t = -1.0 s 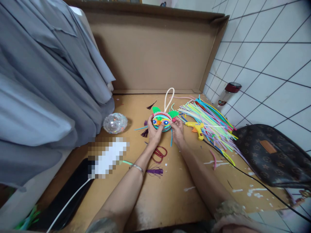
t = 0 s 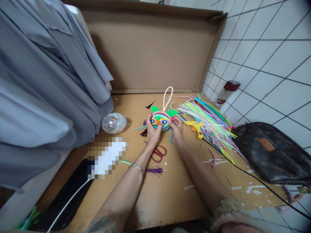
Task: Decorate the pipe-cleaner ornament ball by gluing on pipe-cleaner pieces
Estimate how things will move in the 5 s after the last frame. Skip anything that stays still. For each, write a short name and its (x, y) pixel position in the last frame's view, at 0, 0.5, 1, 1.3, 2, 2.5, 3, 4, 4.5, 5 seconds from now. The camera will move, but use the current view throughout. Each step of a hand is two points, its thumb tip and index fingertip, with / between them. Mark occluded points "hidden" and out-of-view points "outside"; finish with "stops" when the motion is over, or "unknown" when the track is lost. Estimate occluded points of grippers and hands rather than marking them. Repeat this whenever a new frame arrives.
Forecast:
left hand: (161, 122)/(152, 114) (162, 122)/(152, 114) (162, 122)/(152, 115) (163, 122)/(153, 114) (163, 123)/(153, 114) (163, 123)/(152, 115) (161, 121)/(151, 115) (153, 118)/(154, 116) unknown
right hand: (168, 121)/(174, 118) (169, 121)/(171, 121) (168, 121)/(169, 121) (169, 121)/(169, 121) (169, 121)/(171, 120) (169, 120)/(176, 117) (172, 123)/(173, 121) (168, 123)/(172, 115) (173, 125)/(172, 116) (173, 122)/(171, 116)

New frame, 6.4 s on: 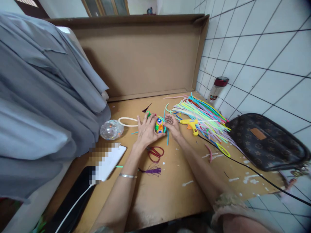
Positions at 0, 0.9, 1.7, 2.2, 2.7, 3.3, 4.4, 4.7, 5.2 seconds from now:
yellow hot glue gun: (192, 124) (191, 119) (197, 118) (200, 117) (185, 120) (178, 123) stops
right hand: (162, 123)/(165, 116) (189, 125)/(196, 122) (194, 123)/(197, 125) (195, 122)/(201, 120) (183, 125)/(188, 122) (176, 128)/(180, 125) stops

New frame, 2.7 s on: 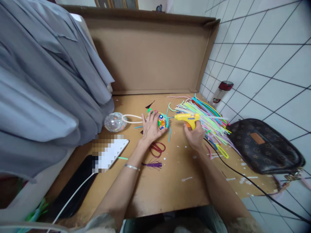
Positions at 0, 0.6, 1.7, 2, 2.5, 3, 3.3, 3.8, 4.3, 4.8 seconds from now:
yellow hot glue gun: (189, 119) (181, 122) (180, 121) (181, 121) (181, 121) (181, 121) (181, 121) (191, 119) (199, 123) (196, 128)
right hand: (186, 124)/(191, 121) (179, 127)/(183, 124) (178, 126)/(181, 125) (179, 127)/(181, 124) (180, 127)/(181, 125) (180, 127)/(181, 125) (180, 127)/(181, 125) (187, 124)/(191, 123) (196, 127)/(203, 125) (187, 124)/(190, 123)

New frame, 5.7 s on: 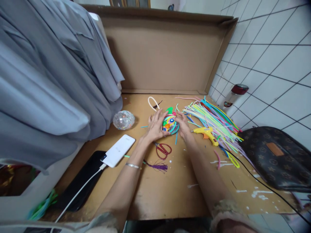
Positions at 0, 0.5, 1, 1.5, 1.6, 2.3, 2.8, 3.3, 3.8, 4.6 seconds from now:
right hand: (173, 118)/(177, 113) (177, 119)/(180, 116) (181, 123)/(182, 121) (177, 126)/(181, 123) (177, 126)/(181, 123) (174, 127)/(182, 119) (172, 129)/(182, 116) (179, 125)/(180, 118) (181, 123)/(181, 120) (172, 125)/(179, 116)

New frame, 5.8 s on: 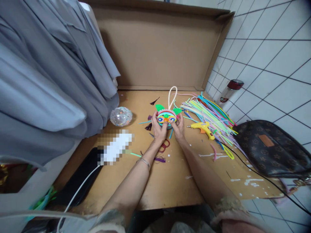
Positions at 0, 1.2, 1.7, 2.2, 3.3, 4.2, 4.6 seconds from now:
left hand: (166, 121)/(157, 112) (164, 120)/(155, 112) (166, 121)/(155, 112) (160, 119)/(156, 113) stops

